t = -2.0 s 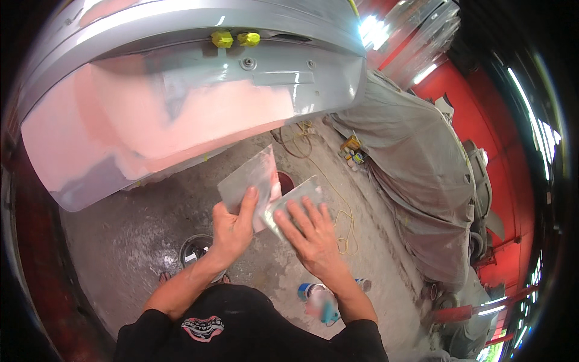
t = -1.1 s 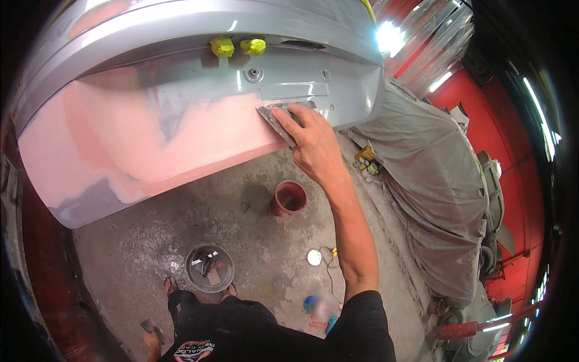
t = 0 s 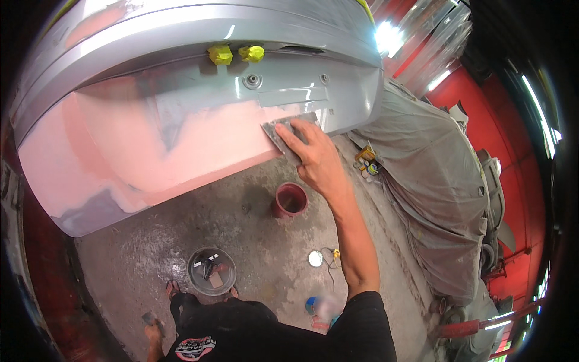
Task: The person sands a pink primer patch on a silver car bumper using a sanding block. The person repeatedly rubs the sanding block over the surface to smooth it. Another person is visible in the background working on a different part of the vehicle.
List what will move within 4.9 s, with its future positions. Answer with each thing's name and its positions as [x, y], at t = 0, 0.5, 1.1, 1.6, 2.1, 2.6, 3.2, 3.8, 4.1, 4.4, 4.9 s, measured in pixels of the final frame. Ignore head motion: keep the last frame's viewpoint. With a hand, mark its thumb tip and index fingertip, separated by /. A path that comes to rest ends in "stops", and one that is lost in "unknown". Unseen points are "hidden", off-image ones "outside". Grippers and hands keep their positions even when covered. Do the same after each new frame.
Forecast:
metal plate with pink filler: [153, 323] [152, 316] [152, 319] [151, 302] [165, 262] [163, 286] [172, 272] [139, 267] [133, 257] [141, 261] [124, 302]
metal putty spreader: [288, 132] [290, 123] [288, 172] [205, 221] [201, 273] [188, 287] [183, 316] [230, 274] [209, 281] [197, 277] [207, 215]
left hand: [155, 320]/[154, 325] [152, 312]/[154, 317] [153, 315]/[153, 320] [148, 297]/[150, 299] [160, 262]/[163, 254] [153, 282]/[166, 285] [158, 261]/[177, 256] [127, 271]/[137, 260] [126, 268]/[142, 265] [134, 273]/[147, 266] [118, 299]/[123, 299]
right hand: [306, 155]/[282, 127] [306, 140]/[284, 111] [301, 189]/[279, 167] [224, 231]/[213, 202] [219, 285]/[192, 273] [201, 308]/[171, 287] [198, 333]/[178, 326] [240, 288]/[223, 265] [207, 307]/[193, 287] [197, 303]/[176, 283] [203, 232]/[181, 208]

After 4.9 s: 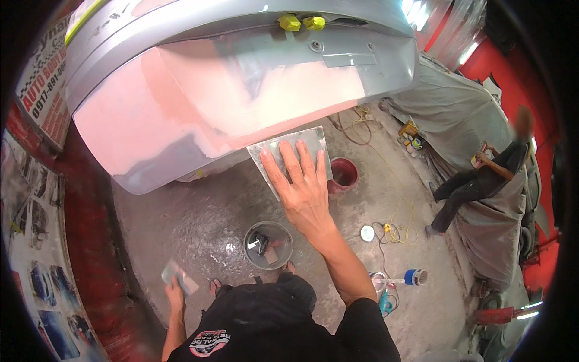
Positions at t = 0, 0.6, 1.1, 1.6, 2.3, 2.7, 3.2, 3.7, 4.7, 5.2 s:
metal plate with pink filler: [179, 278] [183, 311] [183, 310] [181, 310] stops
metal putty spreader: [290, 160] [287, 152] [291, 152] [297, 147] [304, 142] [305, 139] [308, 134] [324, 128] [328, 125] [338, 130]
left hand: [173, 275]/[177, 275] [182, 305]/[184, 312] [182, 304]/[184, 312] [180, 305]/[180, 313] [180, 306]/[179, 316] stops
right hand: [284, 179]/[267, 152] [287, 173]/[264, 148] [292, 172]/[270, 149] [293, 165]/[275, 143] [299, 163]/[282, 140] [299, 158]/[284, 136] [302, 154]/[286, 132] [320, 147]/[305, 126] [323, 143]/[311, 122] [333, 149]/[323, 127]

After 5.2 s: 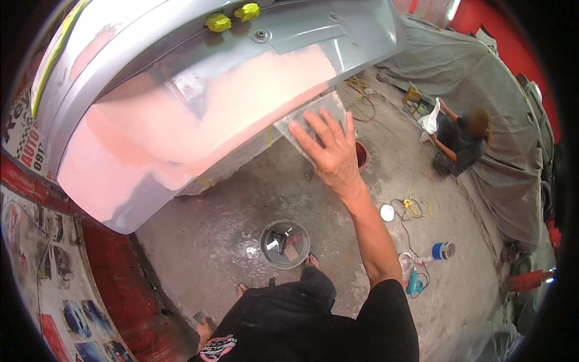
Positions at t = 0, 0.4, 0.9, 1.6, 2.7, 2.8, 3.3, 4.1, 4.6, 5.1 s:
metal plate with pink filler: [204, 321] [204, 323] [202, 321] [203, 319] [237, 340] [246, 342] [223, 325] [216, 321] stops
metal putty spreader: [312, 123] [317, 108] [322, 108] [332, 100] [359, 130] [364, 127] [346, 96] [339, 107] [330, 117] [321, 121]
left hand: [206, 318]/[205, 326] [205, 320]/[203, 330] [203, 319]/[201, 329] [206, 316]/[207, 325] [231, 334]/[233, 341] [239, 335]/[243, 343] [221, 318]/[225, 326] [214, 312]/[217, 320] [214, 317]/[215, 324] [214, 318]/[214, 325]
right hand: [313, 144]/[291, 125] [319, 128]/[295, 109] [326, 129]/[301, 110] [334, 120]/[312, 99] [369, 156]/[350, 132] [376, 151]/[357, 128] [356, 122]/[333, 96] [345, 129]/[323, 106] [333, 135]/[311, 116] [320, 139]/[302, 122]

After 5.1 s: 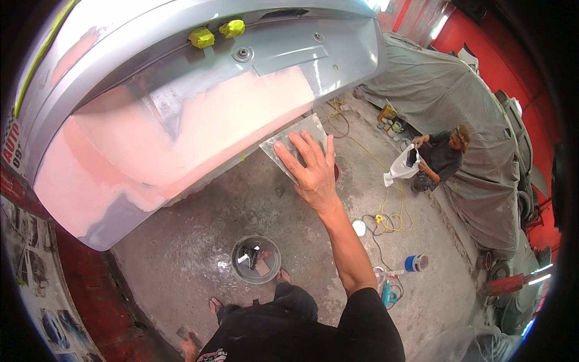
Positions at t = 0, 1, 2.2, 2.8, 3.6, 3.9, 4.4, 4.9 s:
metal plate with pink filler: [188, 338] [178, 330] [169, 323] [172, 326] [173, 319] [174, 320] [174, 312] [189, 267]
metal putty spreader: [295, 144] [273, 168] [257, 156] [265, 193] [257, 162] [271, 168] [240, 188] [213, 206]
left hand: [189, 332]/[189, 339] [180, 326]/[181, 333] [171, 320]/[170, 328] [174, 322]/[173, 330] [175, 317]/[173, 325] [175, 316]/[174, 325] [175, 308]/[177, 311] [181, 264]/[186, 257]
right hand: [293, 162]/[276, 145] [277, 174]/[275, 161] [247, 158]/[271, 135] [256, 203]/[271, 174] [250, 180]/[260, 146] [262, 186]/[274, 163] [239, 196]/[240, 183] [224, 220]/[219, 201]

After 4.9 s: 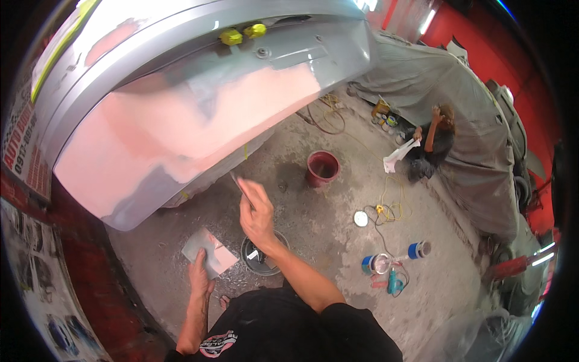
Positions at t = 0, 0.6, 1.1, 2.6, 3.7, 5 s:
metal plate with pink filler: [209, 252] [211, 260] [191, 256] [132, 260] [147, 291] [99, 247]
metal putty spreader: [239, 185] [222, 268] [221, 291] [153, 185] [168, 170] [141, 269]
left hand: [201, 249]/[205, 243] [201, 255]/[217, 254] [177, 256]/[195, 269] [122, 256]/[131, 254] [146, 285]/[145, 290] [90, 249]/[99, 238]
right hand: [249, 197]/[244, 179] [239, 278]/[212, 262] [239, 311]/[207, 298] [169, 215]/[157, 184] [182, 193]/[174, 164] [158, 291]/[132, 266]

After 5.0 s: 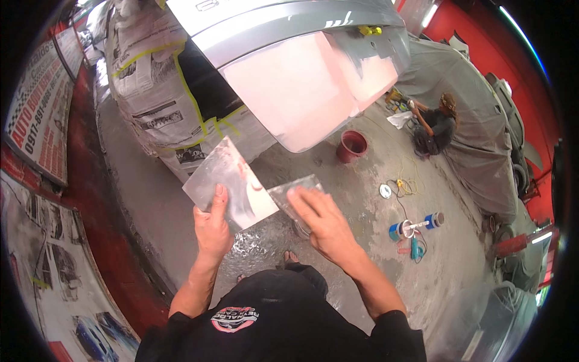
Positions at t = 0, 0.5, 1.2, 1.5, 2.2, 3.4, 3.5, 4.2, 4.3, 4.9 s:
metal plate with pink filler: [230, 186] [187, 168] [190, 278] [189, 274] [182, 282] [200, 226] [204, 207] [250, 176] [256, 175] [207, 223]
metal putty spreader: [297, 198] [307, 160] [336, 104] [338, 101] [273, 174] [263, 147] [259, 168] [311, 190] [306, 194] [355, 120]
left hand: [218, 188]/[225, 177] [185, 171]/[190, 167] [184, 270]/[182, 280] [185, 268]/[180, 276] [182, 273]/[181, 280] [193, 216]/[200, 212] [194, 203]/[204, 198] [246, 181]/[253, 176] [259, 182]/[263, 179] [200, 221]/[200, 220]
right hand: [310, 221]/[290, 194] [326, 190]/[319, 164] [341, 127]/[344, 104] [342, 123]/[347, 99] [268, 192]/[276, 159] [267, 175]/[275, 136] [256, 187]/[261, 148] [319, 210]/[304, 180] [316, 217]/[296, 187] [356, 135]/[358, 111]

